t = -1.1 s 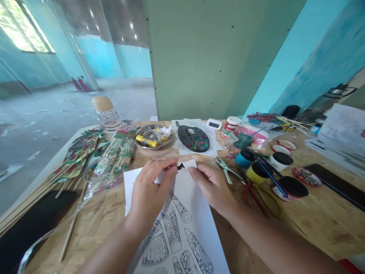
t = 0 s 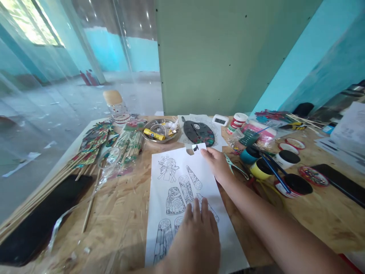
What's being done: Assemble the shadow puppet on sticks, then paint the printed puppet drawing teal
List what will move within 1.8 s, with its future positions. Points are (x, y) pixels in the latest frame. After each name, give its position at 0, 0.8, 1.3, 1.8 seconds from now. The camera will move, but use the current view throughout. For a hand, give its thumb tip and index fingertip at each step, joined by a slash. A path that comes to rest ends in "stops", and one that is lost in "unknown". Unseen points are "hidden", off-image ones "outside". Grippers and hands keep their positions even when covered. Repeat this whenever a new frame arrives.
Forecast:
printed puppet sheet with notched edge: (185, 202) (184, 208) stops
left hand: (217, 237)/(212, 213) (228, 255)/(222, 230) unknown
right hand: (201, 150)/(203, 159) (181, 171)/(177, 157) (173, 192)/(165, 171) (180, 173)/(177, 156)

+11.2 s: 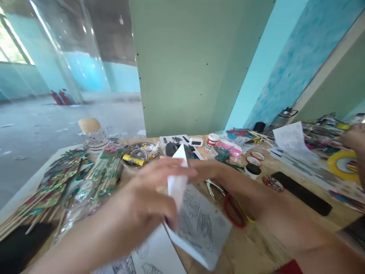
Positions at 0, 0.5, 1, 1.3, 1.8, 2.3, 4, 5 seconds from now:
printed puppet sheet with notched edge: (147, 257) outside outside stops
printed puppet template sheets: (194, 213) (178, 220) (169, 247) (164, 252) (163, 233) hidden (162, 194) (161, 200)
left hand: (178, 198)/(181, 215) (119, 273)/(122, 240) unknown
right hand: (179, 189)/(164, 172) (179, 172)/(176, 172) (129, 253)/(134, 264) outside (180, 233)/(163, 235) (180, 219)/(170, 219) (180, 191)/(178, 187) (187, 183)/(187, 172)

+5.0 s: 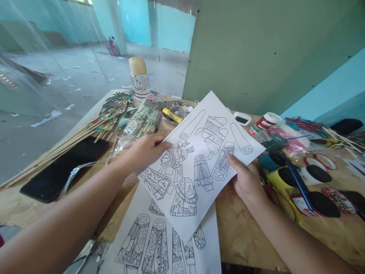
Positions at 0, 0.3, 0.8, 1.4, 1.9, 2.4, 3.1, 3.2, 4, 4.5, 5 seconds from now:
printed puppet template sheets: (195, 160) (192, 162) (186, 158) (186, 161) (186, 161) (187, 157) (184, 161) (183, 161) stops
left hand: (170, 144)/(164, 151) (166, 140)/(160, 147) (162, 136)/(158, 142) (163, 136)/(159, 143) (162, 136)/(160, 141) stops
right hand: (228, 155)/(230, 145) (231, 155)/(229, 146) (238, 152)/(231, 148) (244, 153)/(232, 148) (241, 153)/(231, 149) (236, 152)/(228, 148) (235, 152)/(226, 151) (238, 152)/(228, 151) (236, 152)/(233, 151) (237, 152)/(234, 153) (237, 152)/(236, 155)

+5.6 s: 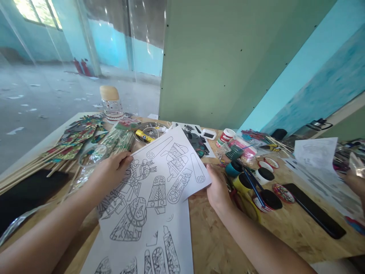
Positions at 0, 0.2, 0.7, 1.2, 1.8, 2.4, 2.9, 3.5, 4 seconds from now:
printed puppet template sheets: (154, 183) (153, 182) (153, 183) (159, 172) (163, 173) (164, 174) (165, 171) stops
right hand: (208, 163)/(202, 170) (207, 163)/(202, 169) (208, 164)/(205, 165) (200, 167)/(196, 168) (198, 167)/(193, 167) (199, 165)/(195, 162) stops

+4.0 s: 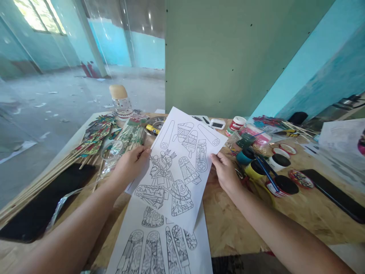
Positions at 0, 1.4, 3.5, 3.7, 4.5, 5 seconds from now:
printed puppet template sheets: (178, 161) (170, 187) (276, 104) (267, 111) (252, 125) (245, 126)
small white digital timer: (217, 124) (217, 124) (209, 167) (210, 175) (205, 175) (205, 175)
dark oval paint palette: (205, 132) (205, 132) (205, 132) (205, 132) (199, 132) (198, 132)
left hand: (148, 150)/(147, 157) (156, 156)/(151, 162) (213, 163)/(213, 160) (213, 178)/(215, 170) (209, 148)/(205, 140) (202, 144)/(198, 138)
right hand: (210, 154)/(206, 151) (204, 159)/(200, 156) (303, 97)/(298, 96) (284, 102)/(282, 103) (265, 111)/(262, 115) (257, 114)/(256, 116)

